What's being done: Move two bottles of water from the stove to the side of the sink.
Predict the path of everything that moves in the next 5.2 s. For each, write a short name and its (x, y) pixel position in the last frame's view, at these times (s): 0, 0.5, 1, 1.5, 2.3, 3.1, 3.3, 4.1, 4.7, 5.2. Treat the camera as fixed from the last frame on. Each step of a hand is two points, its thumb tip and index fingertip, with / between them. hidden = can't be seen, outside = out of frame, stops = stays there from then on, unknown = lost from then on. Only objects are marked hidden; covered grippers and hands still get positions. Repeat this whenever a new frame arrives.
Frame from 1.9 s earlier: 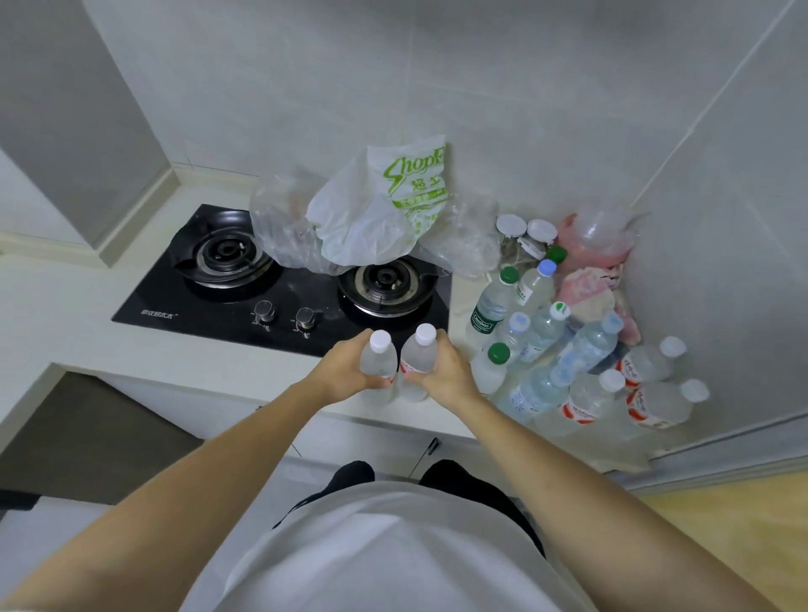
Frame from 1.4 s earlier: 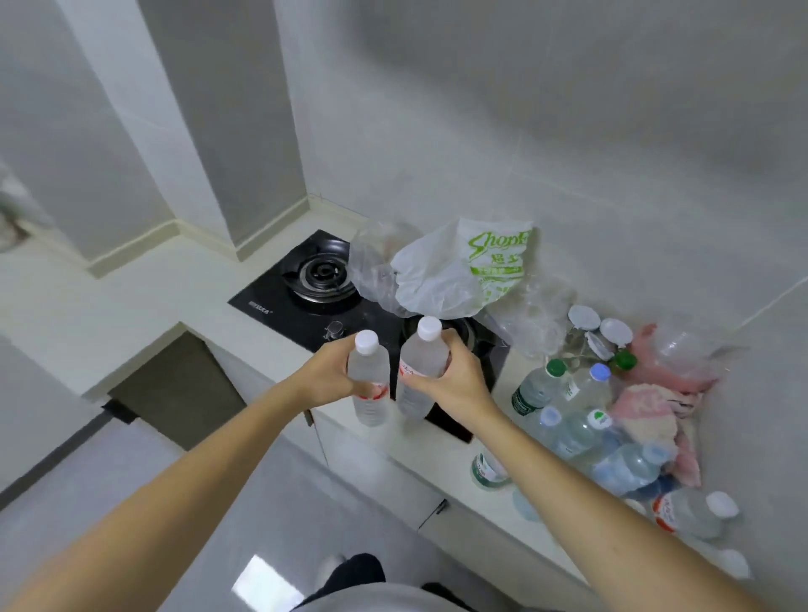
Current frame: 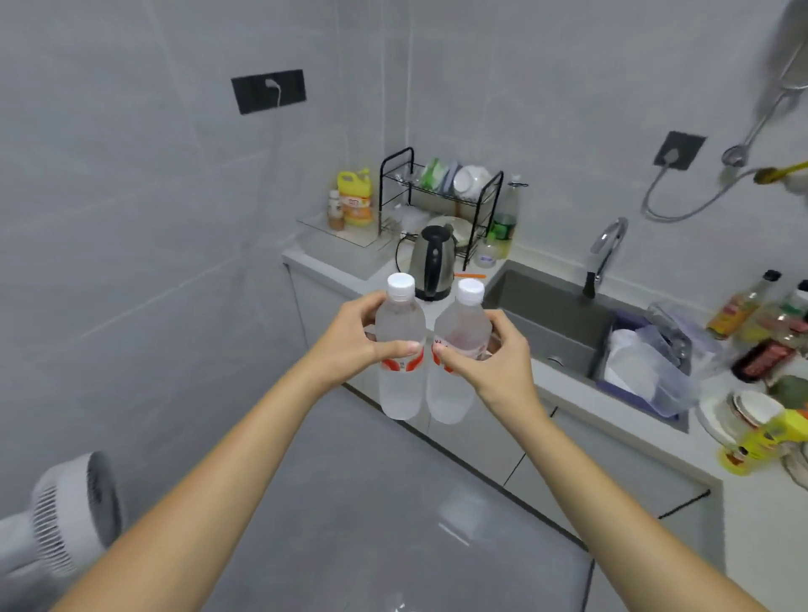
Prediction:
white-capped water bottle with red label: (401, 350) (316, 235) (329, 177) (353, 187) (373, 215) (371, 207) (372, 206) hidden hidden hidden
white-capped water bottle with red label: (457, 352) (352, 232) (361, 175) (372, 182) (386, 212) (382, 205) (383, 205) (374, 188) hidden hidden
left hand: (416, 344)/(411, 307) (326, 226)/(320, 205) (335, 172)/(332, 161) (360, 182)/(359, 179) (371, 220)/(377, 212) (375, 208)/(377, 200) (377, 208)/(378, 198) (393, 173)/(395, 172) (491, 236)/(527, 214) (684, 595)/outside
right hand: (435, 346)/(463, 320) (338, 228)/(355, 214) (354, 178)/(368, 170) (366, 185)/(380, 181) (378, 221)/(394, 216) (384, 210)/(391, 206) (386, 211)/(393, 206) (399, 189)/(416, 187) (491, 244)/(533, 241) outside

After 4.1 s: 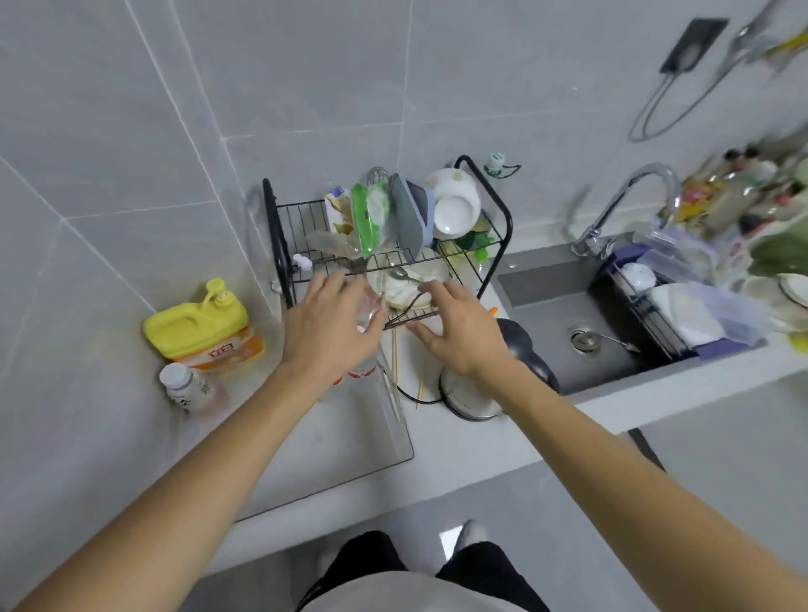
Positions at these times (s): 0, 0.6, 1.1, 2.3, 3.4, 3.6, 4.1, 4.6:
left hand: (383, 307)/(361, 291) outside outside unknown
right hand: (409, 324)/(423, 293) outside outside unknown

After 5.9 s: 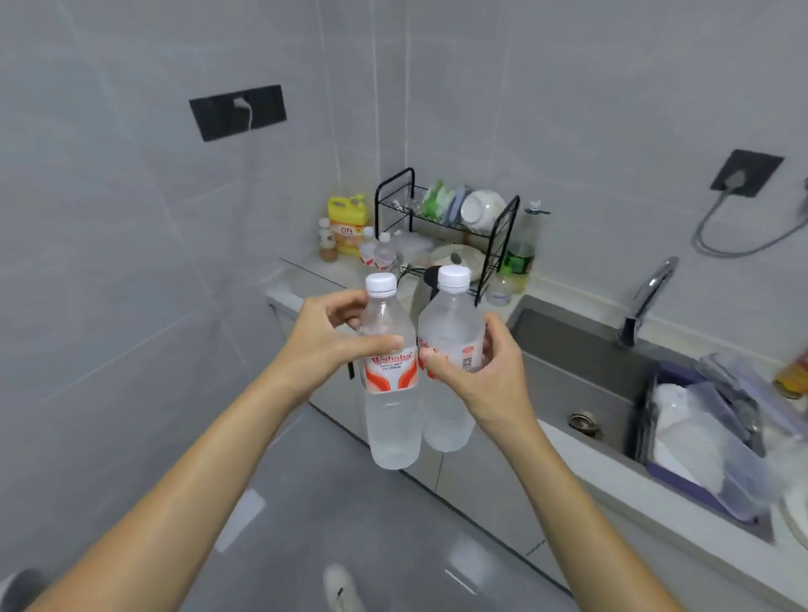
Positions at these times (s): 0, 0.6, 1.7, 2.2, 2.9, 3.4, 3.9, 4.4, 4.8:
white-capped water bottle with red label: (390, 372) (290, 208) (324, 242) (324, 246) (318, 239) (321, 236) (331, 233) stops
white-capped water bottle with red label: (449, 358) (324, 200) (336, 243) (334, 239) (331, 236) (332, 225) (339, 227) stops
left hand: (399, 339)/(391, 305) (295, 194)/(290, 176) (327, 248)/(328, 236) (324, 243)/(334, 236) (327, 231)/(324, 227) (331, 225)/(327, 222) (342, 224)/(338, 221) stops
right hand: (423, 353)/(456, 330) (315, 210)/(335, 198) (333, 259)/(352, 249) (339, 250)/(351, 244) (338, 239)/(346, 237) (341, 225)/(347, 221) (349, 228)/(356, 224) stops

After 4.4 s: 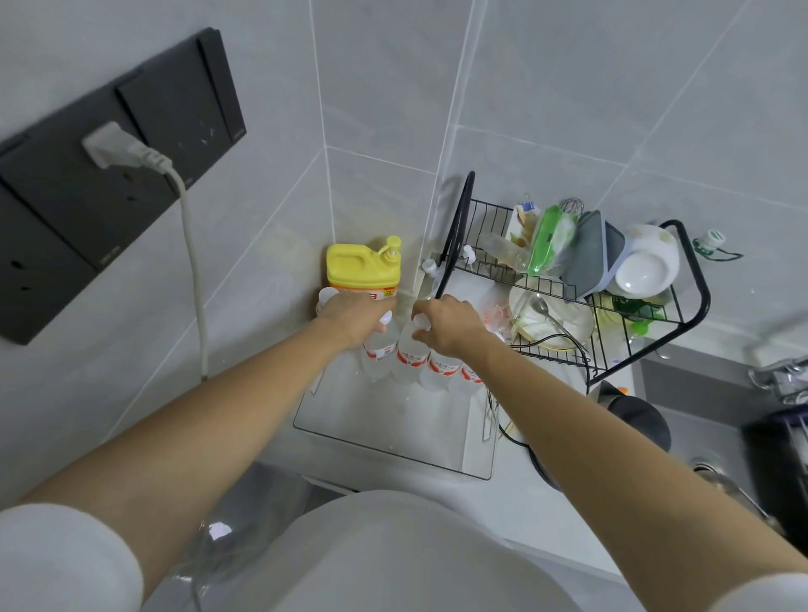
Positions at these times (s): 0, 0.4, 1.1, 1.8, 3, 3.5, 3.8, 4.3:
white-capped water bottle with red label: (379, 346) (383, 341) (382, 341) (432, 350) hidden hidden hidden hidden
left hand: (384, 320)/(382, 315) (395, 317)/(382, 300) (392, 322)/(383, 324) (443, 325)/(438, 290) unknown
right hand: (414, 332)/(416, 314) (414, 332)/(415, 313) (414, 337)/(417, 317) (468, 340)/(483, 311) unknown

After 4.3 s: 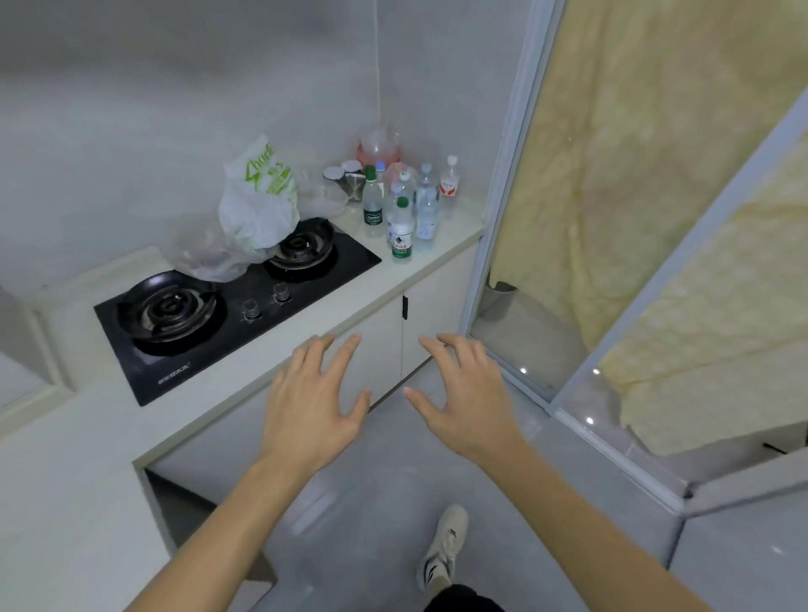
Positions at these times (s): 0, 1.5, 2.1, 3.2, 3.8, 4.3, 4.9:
green-capped water bottle with green label: (401, 230) (401, 230) (401, 227) (390, 237) (385, 468) outside hidden
pale blue water bottle with blue cap: (427, 221) (427, 221) (427, 215) (401, 197) (358, 374) outside hidden
left hand: (366, 388)/(351, 336) (414, 214)/(392, 201) (418, 228)/(403, 219) (397, 211)/(379, 218) (383, 420)/(358, 450) outside unknown
right hand: (407, 384)/(426, 341) (436, 205)/(436, 183) (428, 221)/(426, 207) (408, 194)/(385, 181) (367, 372)/(321, 363) outside unknown

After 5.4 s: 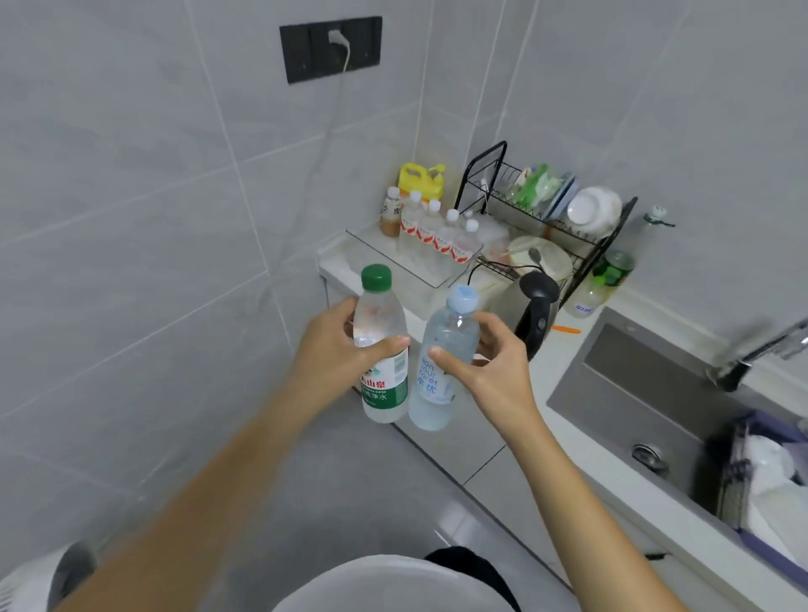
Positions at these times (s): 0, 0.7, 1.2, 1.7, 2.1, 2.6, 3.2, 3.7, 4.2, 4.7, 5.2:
green-capped water bottle with green label: (381, 346) (403, 177) (412, 203) (426, 228) (430, 225) (428, 217) (431, 217) (431, 215) (437, 196) (437, 196) hidden
pale blue water bottle with blue cap: (443, 360) (444, 201) (440, 227) (446, 247) (449, 244) (447, 241) (448, 243) (450, 241) (448, 233) hidden hidden
left hand: (403, 342)/(387, 315) (415, 184)/(401, 179) (425, 217)/(417, 213) (433, 249)/(431, 237) (436, 242)/(436, 229) (434, 234)/(440, 224) (439, 234)/(441, 223) (437, 234)/(440, 222) (445, 212)/(449, 194) (511, 218)/(535, 198) (624, 434)/(701, 428)
right hand: (431, 350)/(455, 319) (434, 198)/(452, 185) (430, 228)/(450, 223) (434, 251)/(456, 246) (440, 245)/(459, 238) (449, 240)/(460, 238) (453, 245)/(458, 236) (454, 247)/(457, 237) (458, 224)/(473, 216) (511, 235)/(550, 229) (607, 462)/(678, 518)

